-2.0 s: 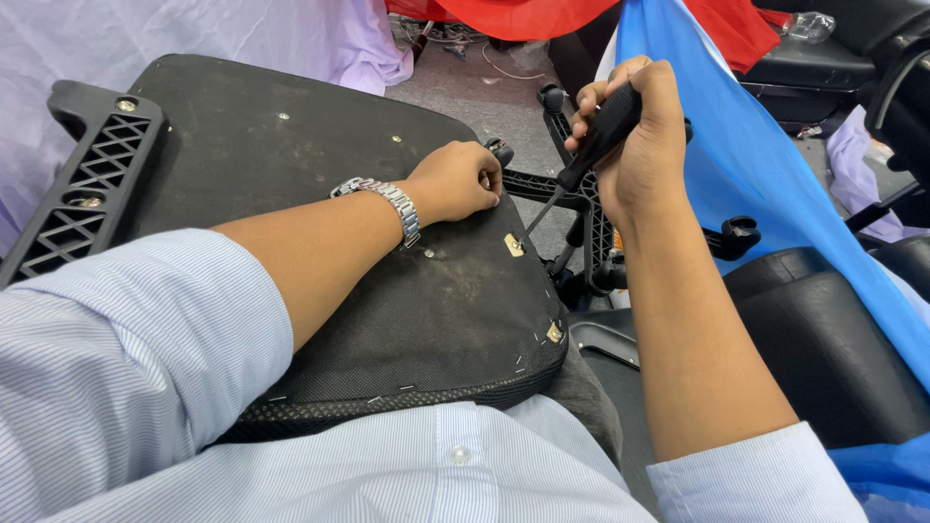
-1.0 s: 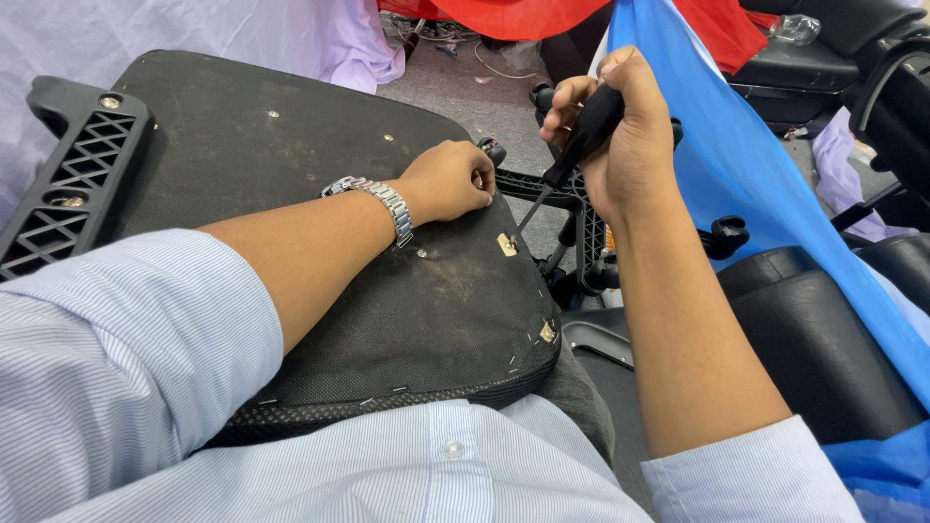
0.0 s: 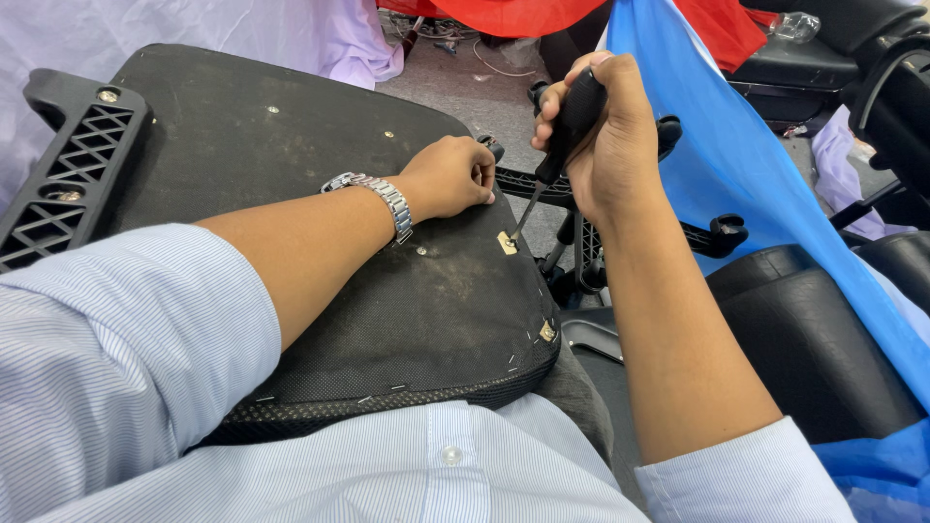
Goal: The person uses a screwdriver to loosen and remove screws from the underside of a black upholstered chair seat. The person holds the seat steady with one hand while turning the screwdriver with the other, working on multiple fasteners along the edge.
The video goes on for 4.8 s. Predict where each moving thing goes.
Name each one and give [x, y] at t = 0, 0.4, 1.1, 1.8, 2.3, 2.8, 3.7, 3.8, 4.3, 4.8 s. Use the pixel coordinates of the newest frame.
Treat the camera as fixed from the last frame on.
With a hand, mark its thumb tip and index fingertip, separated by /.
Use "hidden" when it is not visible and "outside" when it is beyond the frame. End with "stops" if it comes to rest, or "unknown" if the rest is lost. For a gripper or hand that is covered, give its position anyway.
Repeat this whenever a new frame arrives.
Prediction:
left hand: [491, 201]/[478, 196] [491, 201]/[476, 194] [495, 200]/[474, 194] [493, 194]/[476, 188] [486, 187]/[482, 183] [489, 201]/[476, 196] [481, 189]/[480, 188] [480, 190]/[480, 188] [476, 190]/[478, 186] [472, 188]/[479, 184]
right hand: [600, 60]/[578, 82] [616, 67]/[608, 82] [628, 65]/[597, 81] [616, 65]/[603, 85] [610, 66]/[600, 83] stops

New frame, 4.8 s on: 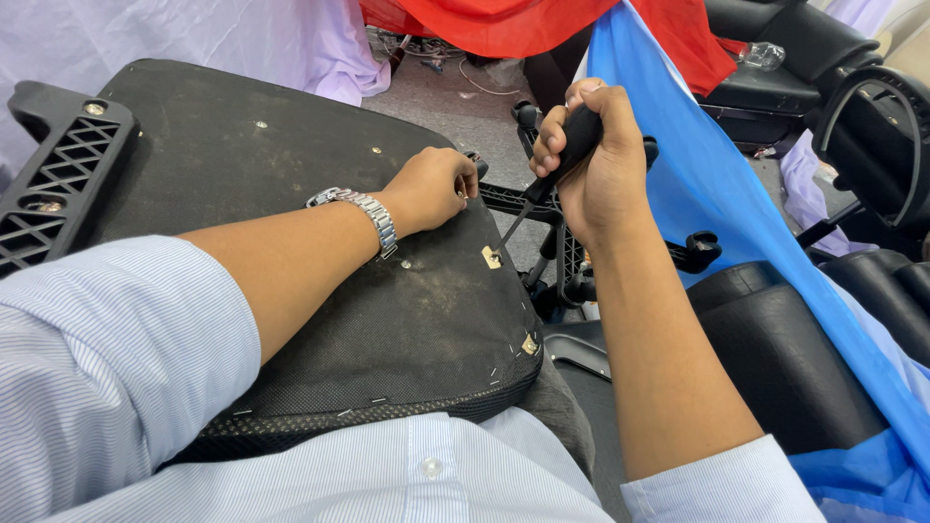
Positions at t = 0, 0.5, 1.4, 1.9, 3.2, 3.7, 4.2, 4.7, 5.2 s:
right hand: [590, 89]/[579, 109] [594, 92]/[583, 112] [592, 93]/[582, 115] [604, 88]/[572, 118] [625, 88]/[580, 111] [586, 80]/[582, 100] [585, 80]/[576, 107] [585, 77]/[577, 106] [595, 79]/[584, 110]

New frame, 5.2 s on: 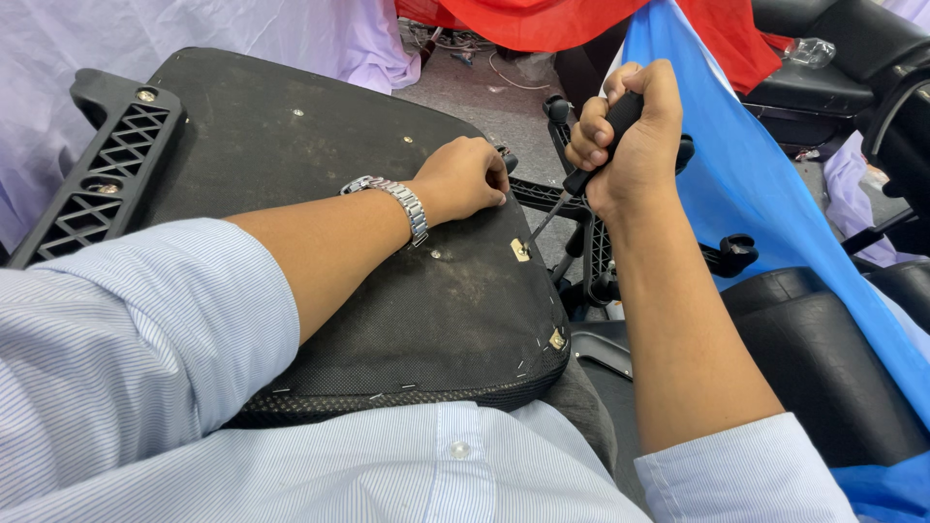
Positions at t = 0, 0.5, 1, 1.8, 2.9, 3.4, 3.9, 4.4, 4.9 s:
right hand: [633, 71]/[620, 102] [644, 71]/[627, 101] [628, 75]/[619, 96] [621, 71]/[615, 94] [643, 79]/[618, 102] [654, 88]/[627, 125] [655, 90]/[625, 116] [638, 85]/[604, 109] [647, 87]/[620, 108]

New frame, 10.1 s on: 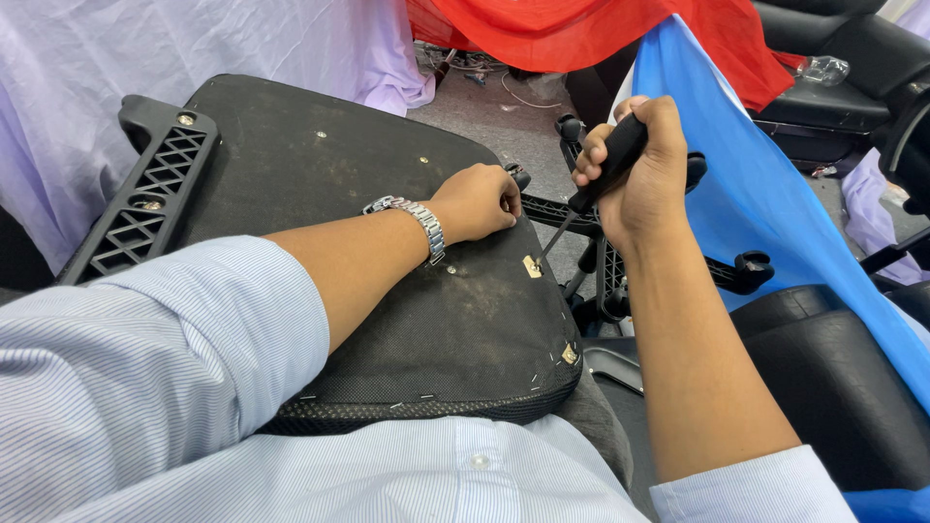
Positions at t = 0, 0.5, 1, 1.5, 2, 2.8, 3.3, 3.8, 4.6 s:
right hand: [641, 100]/[626, 122] [662, 96]/[629, 132] [658, 95]/[625, 134] [652, 95]/[624, 132] [655, 98]/[627, 135] [628, 95]/[623, 121] [638, 95]/[597, 119] [629, 96]/[618, 114] [647, 112]/[643, 124]

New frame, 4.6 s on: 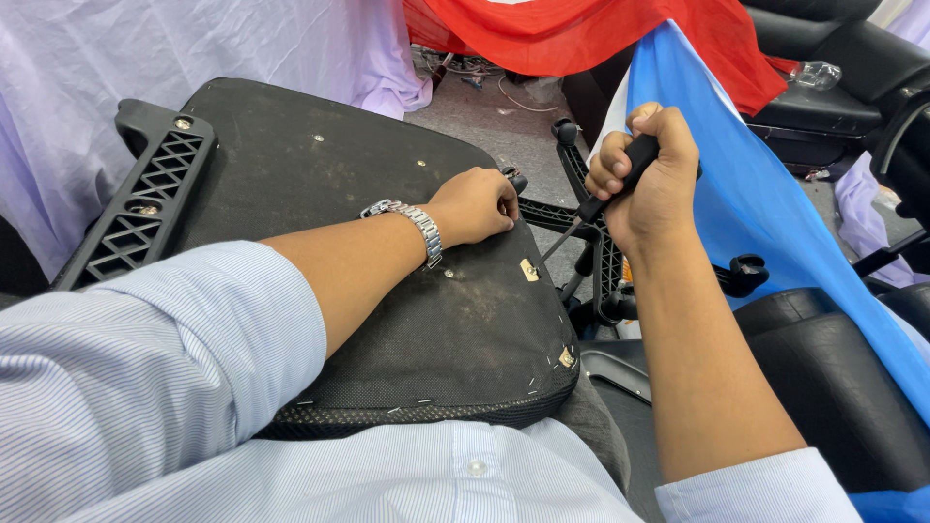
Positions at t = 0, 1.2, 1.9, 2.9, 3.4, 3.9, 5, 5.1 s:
black-handled screwdriver: [604, 193] [597, 183] stops
right hand: [644, 116]/[640, 127] [641, 104]/[627, 114] [632, 101]/[620, 119] [618, 96]/[616, 116] [634, 102]/[626, 121] [641, 97]/[614, 124] [631, 102]/[620, 119] [632, 100]/[615, 119]

